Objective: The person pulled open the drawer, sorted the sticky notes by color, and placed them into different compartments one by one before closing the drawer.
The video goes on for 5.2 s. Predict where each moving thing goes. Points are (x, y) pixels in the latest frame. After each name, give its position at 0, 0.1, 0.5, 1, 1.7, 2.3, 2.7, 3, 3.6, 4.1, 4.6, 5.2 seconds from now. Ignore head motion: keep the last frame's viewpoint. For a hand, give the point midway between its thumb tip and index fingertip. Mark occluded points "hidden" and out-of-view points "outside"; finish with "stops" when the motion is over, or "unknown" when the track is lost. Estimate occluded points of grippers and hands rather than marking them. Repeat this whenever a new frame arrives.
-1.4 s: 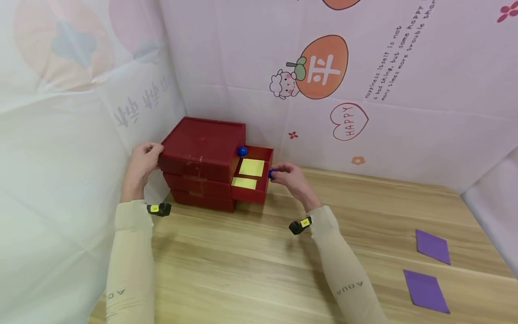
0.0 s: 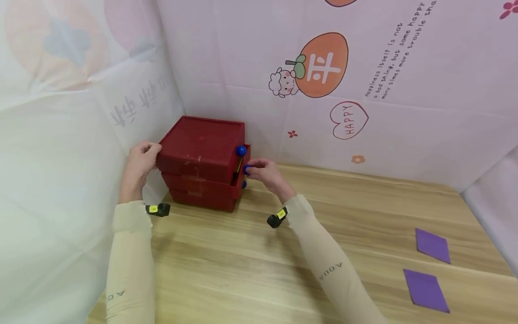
red drawer with blue knob: (240, 192) (240, 192) (240, 192) (240, 192) (240, 192) (240, 188) (240, 187) (242, 187) (251, 189) (257, 189) (262, 191) (261, 190)
right hand: (252, 168) (251, 168) (246, 167) (255, 164) (252, 178) (248, 181) (250, 180) (255, 182) (274, 186) (286, 187) (294, 189) (316, 185)

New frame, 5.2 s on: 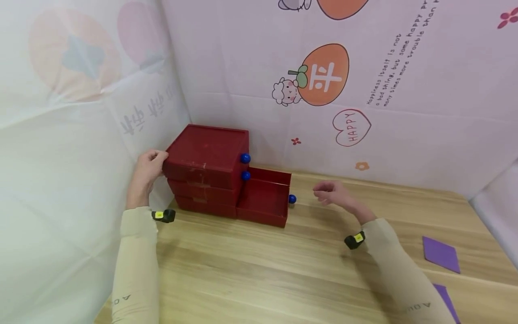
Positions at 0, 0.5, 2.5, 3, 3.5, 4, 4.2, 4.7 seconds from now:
purple sticky note: (441, 254) (441, 254) hidden hidden (437, 255) (409, 233) (397, 224) (364, 208)
right hand: (319, 191) (352, 197) unknown

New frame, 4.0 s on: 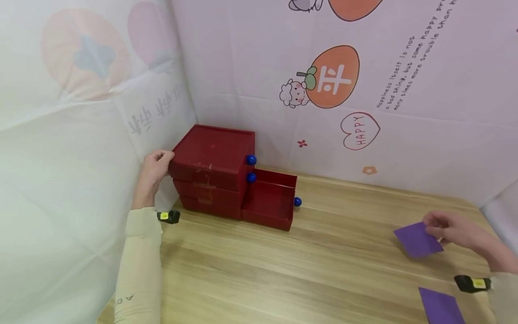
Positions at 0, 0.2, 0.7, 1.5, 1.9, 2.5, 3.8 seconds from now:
purple sticky note: (418, 240) (406, 231) (372, 214) (319, 193) (289, 194) (277, 201) (268, 208)
right hand: (430, 229) (419, 219) (386, 206) (335, 187) (304, 188) (289, 194) (301, 193)

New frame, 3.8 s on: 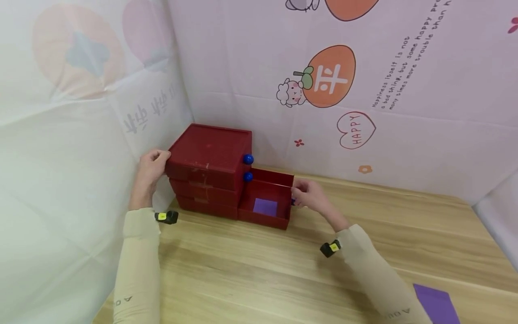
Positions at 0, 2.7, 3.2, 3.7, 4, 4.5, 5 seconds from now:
purple sticky note: (438, 304) hidden (437, 303) (425, 274) (418, 257) (388, 216) (357, 193)

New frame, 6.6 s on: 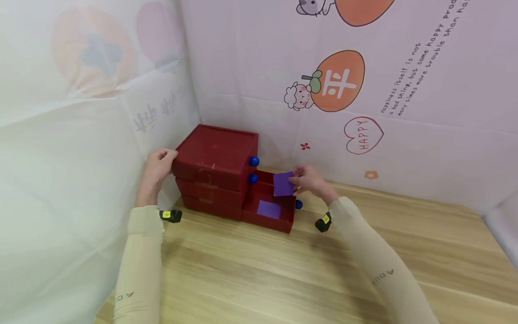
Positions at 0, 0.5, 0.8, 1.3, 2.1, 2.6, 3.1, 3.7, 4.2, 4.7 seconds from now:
red drawer with blue knob: (270, 201) (270, 201) (270, 201) (270, 201) (270, 201) (270, 201) (271, 201) (271, 201) (267, 199) (261, 197)
purple sticky note: (284, 184) (279, 186) (276, 188) (274, 192) stops
right hand: (296, 178) (288, 180) (286, 181) (289, 179) (306, 188) (307, 198) (303, 201) (301, 201) (293, 199) (280, 197)

